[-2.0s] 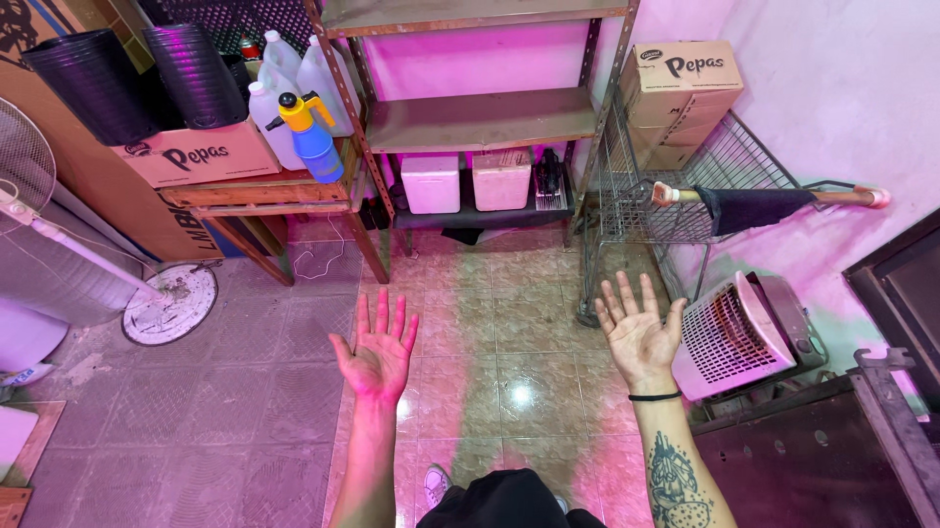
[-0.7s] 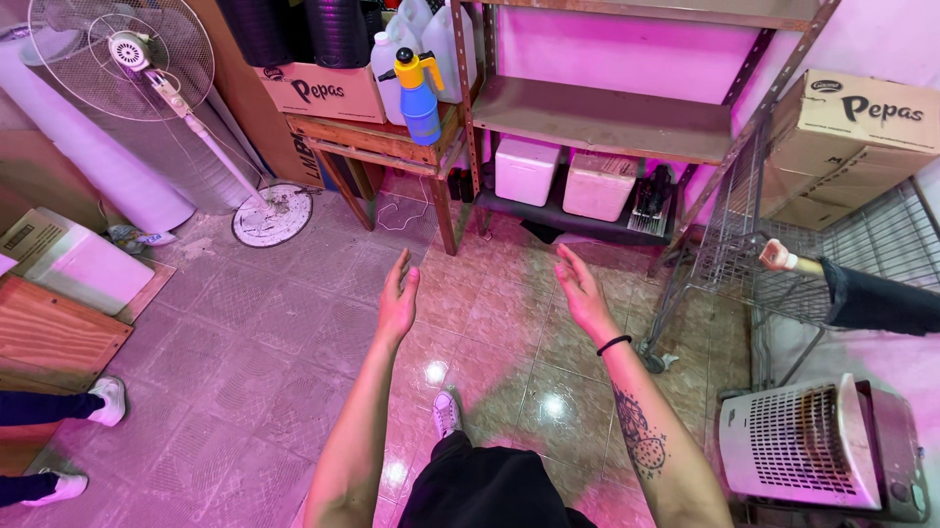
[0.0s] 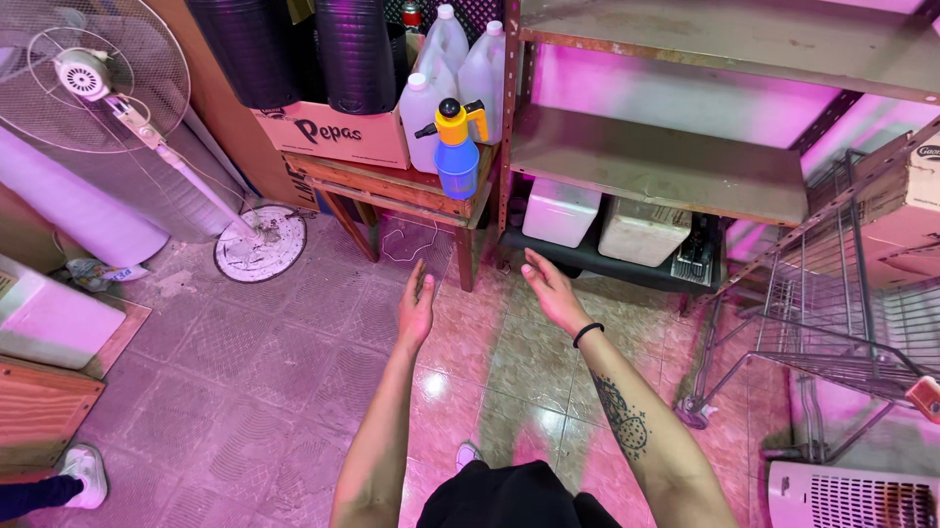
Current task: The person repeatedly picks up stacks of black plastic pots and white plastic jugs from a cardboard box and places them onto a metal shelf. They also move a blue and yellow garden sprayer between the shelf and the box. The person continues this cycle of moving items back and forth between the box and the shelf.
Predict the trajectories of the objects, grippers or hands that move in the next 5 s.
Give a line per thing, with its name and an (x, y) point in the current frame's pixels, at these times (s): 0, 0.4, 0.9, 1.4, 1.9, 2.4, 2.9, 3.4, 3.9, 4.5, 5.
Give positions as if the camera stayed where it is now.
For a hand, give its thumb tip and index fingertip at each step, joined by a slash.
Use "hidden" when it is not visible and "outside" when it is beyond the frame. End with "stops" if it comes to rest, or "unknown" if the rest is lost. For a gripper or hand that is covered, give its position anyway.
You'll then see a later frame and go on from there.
blue and yellow garden sprayer: (457, 153) (457, 153) (457, 153) (450, 162) (510, 158) (571, 145) (575, 132) stops
white plastic jug with label: (421, 120) (421, 120) (421, 120) (421, 120) (421, 120) (421, 120) (421, 120) (421, 120) (421, 120) (417, 122) (431, 144)
left hand: (429, 276)/(420, 257) (430, 241)/(422, 226) (432, 185)/(426, 183) (439, 182)/(426, 174) (495, 178)/(485, 160) (555, 162)/(547, 152) (560, 142)/(552, 133) (534, 163)/(527, 156) (411, 144)/(404, 135) (389, 129)/(385, 122) (414, 155)/(403, 148)
right hand: (523, 266)/(524, 248) (494, 230)/(497, 216) (474, 179)/(483, 165) (459, 173)/(466, 157) (519, 174)/(534, 164) (576, 153)/(590, 151) (580, 132)/(596, 130) (564, 161)/(577, 156) (473, 151)/(482, 145) (429, 124)/(445, 123) (448, 133)/(459, 132)

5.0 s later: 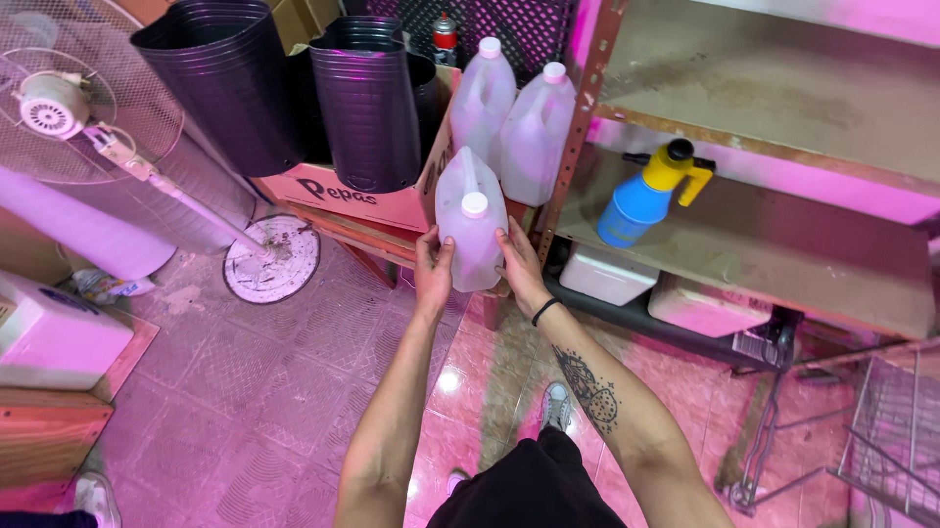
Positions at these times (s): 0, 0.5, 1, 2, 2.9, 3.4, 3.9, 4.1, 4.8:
white plastic jug with label: (472, 223) (595, 292) (721, 278) (749, 218) (738, 229) stops
left hand: (449, 238)/(435, 224) (568, 313)/(555, 284) (693, 288)/(681, 261) (717, 220)/(702, 203) (500, 288)/(497, 265) (489, 219)/(484, 203) (502, 177)/(495, 162) (504, 171)/(496, 156) (505, 164)/(500, 156)
right hand: (497, 226)/(508, 213) (625, 325)/(642, 302) (751, 307)/(765, 295) (773, 234)/(788, 230) (561, 299)/(578, 275) (523, 228)/(551, 212) (519, 171)/(561, 158) (520, 167)/(564, 153) (514, 183)/(550, 167)

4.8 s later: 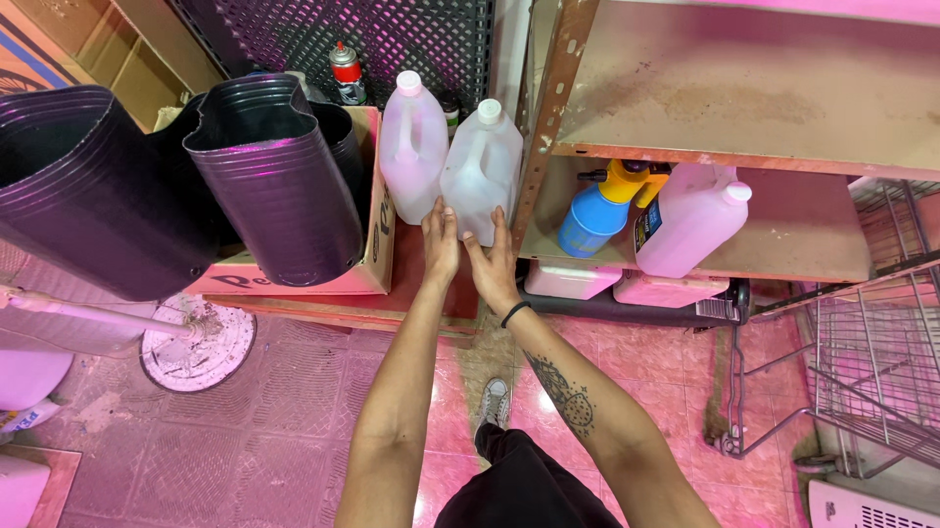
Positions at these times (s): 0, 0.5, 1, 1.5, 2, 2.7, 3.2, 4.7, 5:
white plastic jug: (480, 173) (486, 176) (476, 248) (509, 364) (674, 388) (808, 274) (787, 230) stops
left hand: (448, 207)/(439, 196) (446, 201)/(443, 193) (454, 282)/(437, 260) (495, 407)/(465, 369) (656, 421)/(635, 374) (791, 301)/(766, 267) (763, 253)/(741, 225) (466, 361)/(450, 334) (449, 342)/(428, 314)
right hand: (466, 232)/(499, 204) (482, 224)/(517, 196) (492, 278)/(518, 243) (533, 398)/(552, 352) (698, 426)/(728, 393) (832, 308)/(860, 280) (805, 258)/(824, 233) (551, 369)/(556, 335) (520, 341)/(526, 307)

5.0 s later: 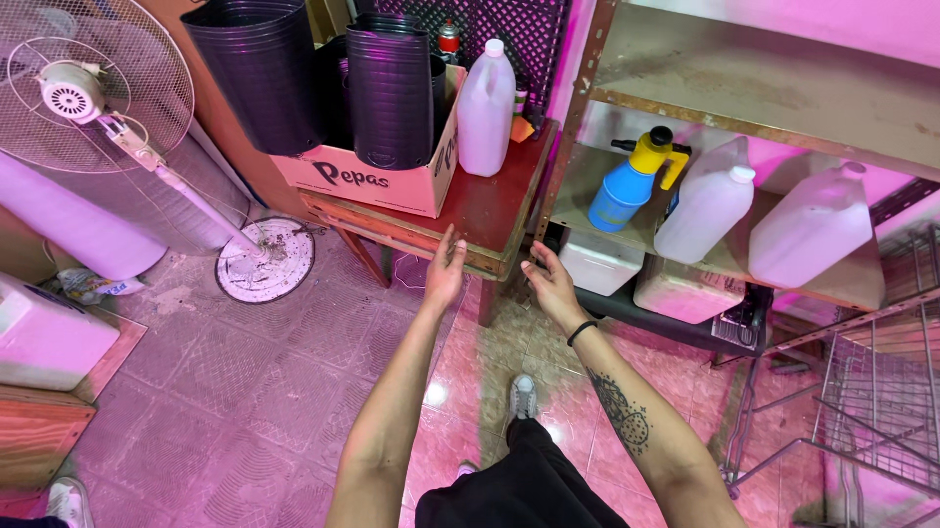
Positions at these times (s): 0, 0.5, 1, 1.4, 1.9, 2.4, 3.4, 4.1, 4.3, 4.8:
white plastic jug: (485, 110) (485, 110) (459, 104) (463, 106) (465, 124) (503, 217) (787, 345) (866, 283) (851, 273) (832, 241)
left hand: (463, 242)/(452, 221) (461, 169)/(447, 157) (449, 135)/(431, 128) (451, 132)/(430, 126) (453, 154)/(433, 139) (487, 243)/(468, 221) (756, 358)/(737, 322) (844, 302)/(816, 274) (831, 291)/(809, 263) (817, 252)/(791, 229)
right hand: (522, 261)/(534, 240) (498, 179)/(515, 163) (458, 138)/(494, 121) (469, 130)/(498, 117) (474, 149)/(495, 131) (519, 241)/(541, 216) (798, 383)/(834, 368) (875, 319)/(902, 306) (863, 303)/(886, 290) (851, 260)/(871, 251)

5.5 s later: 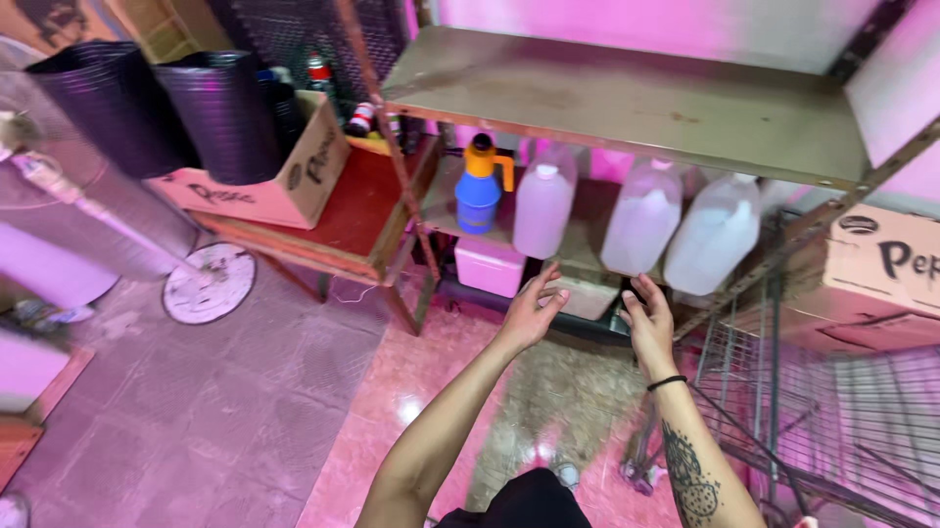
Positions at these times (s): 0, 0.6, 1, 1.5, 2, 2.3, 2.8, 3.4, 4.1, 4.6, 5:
stack of black plastic pots: (223, 119) (223, 119) (223, 119) (223, 119) (221, 122) (212, 120) (217, 124) (352, 102) (440, 31) (436, 30) (427, 58)
left hand: (565, 293)/(557, 261) (286, 344)/(273, 314) (217, 330)/(207, 305) (206, 226)/(195, 213) (190, 149)/(176, 143) (185, 147)/(176, 141) (205, 174)/(180, 147) (326, 163)/(298, 112) (420, 84)/(399, 47) (411, 97)/(387, 57) (316, 183)/(297, 151)
right hand: (625, 291)/(640, 273) (391, 316)/(396, 285) (325, 286)/(328, 257) (299, 203)/(305, 180) (257, 165)/(281, 139) (246, 159)/(267, 135) (277, 165)/(293, 133) (396, 161)/(431, 113) (466, 81)/(499, 49) (470, 98)/(500, 66) (393, 177)/(409, 143)

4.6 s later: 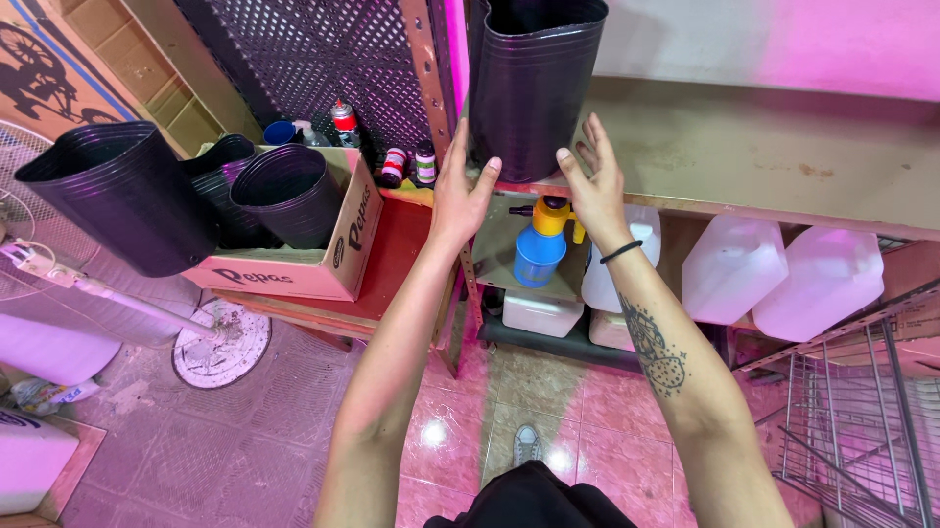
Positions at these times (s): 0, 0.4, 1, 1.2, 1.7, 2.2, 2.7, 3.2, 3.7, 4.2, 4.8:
stack of black plastic pots: (532, 82) (521, 114) stops
stack of black plastic pots: (125, 198) (125, 198) (125, 198) (125, 198) (125, 198) (118, 195) (98, 208) (271, 236) (556, 216) (707, 144) (697, 87)
left hand: (498, 159)/(464, 114) (393, 270)/(364, 232) (151, 365)/(121, 347) (134, 357)/(104, 343) (125, 274)/(105, 266) (103, 248)/(94, 239) (119, 272)/(77, 254) (268, 304)/(197, 245) (515, 289)/(463, 199) (665, 197)/(615, 127) (664, 139)/(609, 92)
right hand: (562, 151)/(594, 112) (479, 251)/(494, 210) (293, 318)/(299, 277) (262, 311)/(265, 270) (220, 248)/(230, 213) (183, 248)/(211, 207) (203, 242)/(212, 196) (369, 272)/(392, 207) (599, 279)/(646, 214) (727, 206)/(773, 156) (706, 151)/(749, 107)

